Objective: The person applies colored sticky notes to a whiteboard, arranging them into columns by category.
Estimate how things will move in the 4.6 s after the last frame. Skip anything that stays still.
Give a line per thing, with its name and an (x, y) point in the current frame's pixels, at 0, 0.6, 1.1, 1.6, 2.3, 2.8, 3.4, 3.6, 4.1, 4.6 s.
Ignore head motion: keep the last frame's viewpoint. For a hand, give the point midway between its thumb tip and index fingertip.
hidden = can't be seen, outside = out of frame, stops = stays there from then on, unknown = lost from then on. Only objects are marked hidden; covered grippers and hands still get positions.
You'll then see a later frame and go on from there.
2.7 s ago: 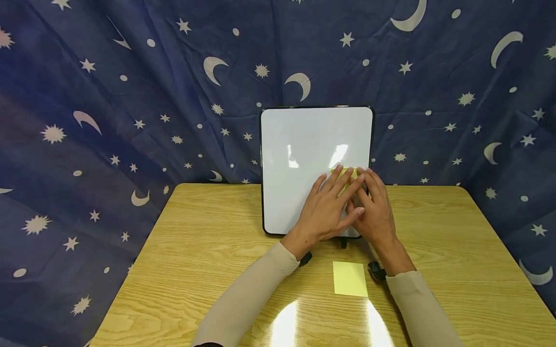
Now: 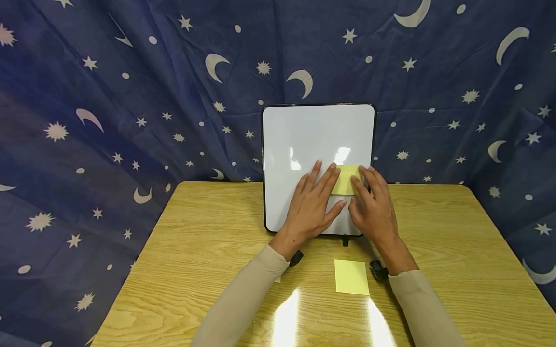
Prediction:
left hand: (339, 187) (339, 191) (340, 202) (339, 214) (341, 236) (339, 250) (339, 264) (340, 267) (340, 274) (339, 278)
right hand: (353, 186) (354, 188) (356, 192) (357, 202) (354, 218) (352, 228) (349, 242) (348, 246) (345, 261) (343, 277)

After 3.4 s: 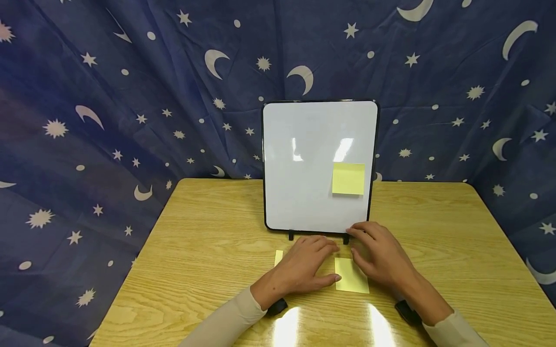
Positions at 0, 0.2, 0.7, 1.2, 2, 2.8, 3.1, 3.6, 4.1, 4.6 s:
left hand: (339, 263) (340, 266) (340, 272) (339, 277) (339, 276) (339, 278) (340, 280) (340, 277) (338, 279) (336, 280)
right hand: (349, 240) (348, 245) (345, 259) (343, 276) stops

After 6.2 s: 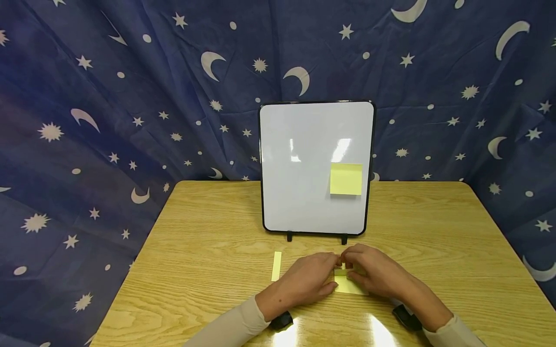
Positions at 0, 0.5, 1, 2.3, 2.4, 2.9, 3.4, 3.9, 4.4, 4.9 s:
yellow square sticky note: (347, 269) (351, 267) (349, 265) (348, 266) (348, 266) (347, 264) (345, 264) (343, 263) (344, 260) (345, 256)
left hand: (338, 274) (341, 275) (352, 295) (350, 301) stops
right hand: (343, 270) (342, 266) (343, 266) (342, 267) (342, 267) (345, 266) (346, 265) (347, 263) (347, 259) (349, 257)

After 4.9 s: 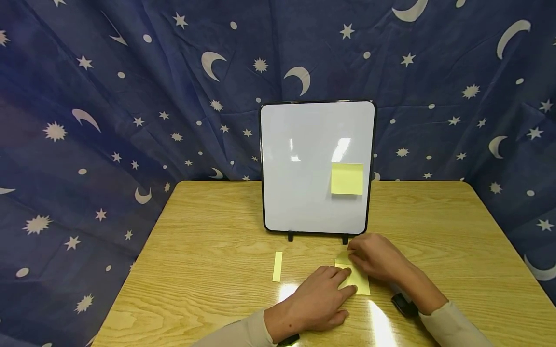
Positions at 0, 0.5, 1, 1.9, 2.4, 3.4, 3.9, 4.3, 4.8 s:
yellow square sticky note: (346, 255) (347, 254) (347, 251) (348, 236) (349, 230) (347, 223) (345, 220) (345, 217) (344, 212)
right hand: (350, 257) (351, 253) (352, 250) (354, 241) (355, 233) (354, 226) (352, 224) (351, 221) (349, 216)

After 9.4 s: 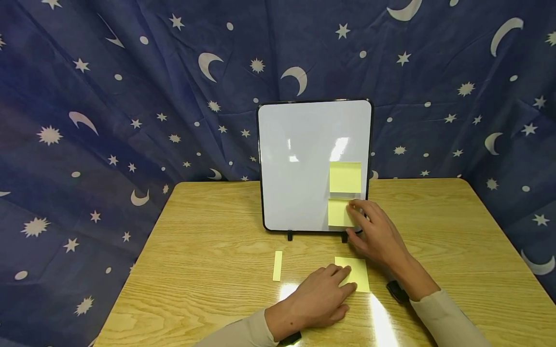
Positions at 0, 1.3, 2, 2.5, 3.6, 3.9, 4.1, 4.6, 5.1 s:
left hand: (352, 295) (351, 295) (352, 295) (350, 279) (348, 228) (347, 223) (348, 222) (348, 222) (343, 223)

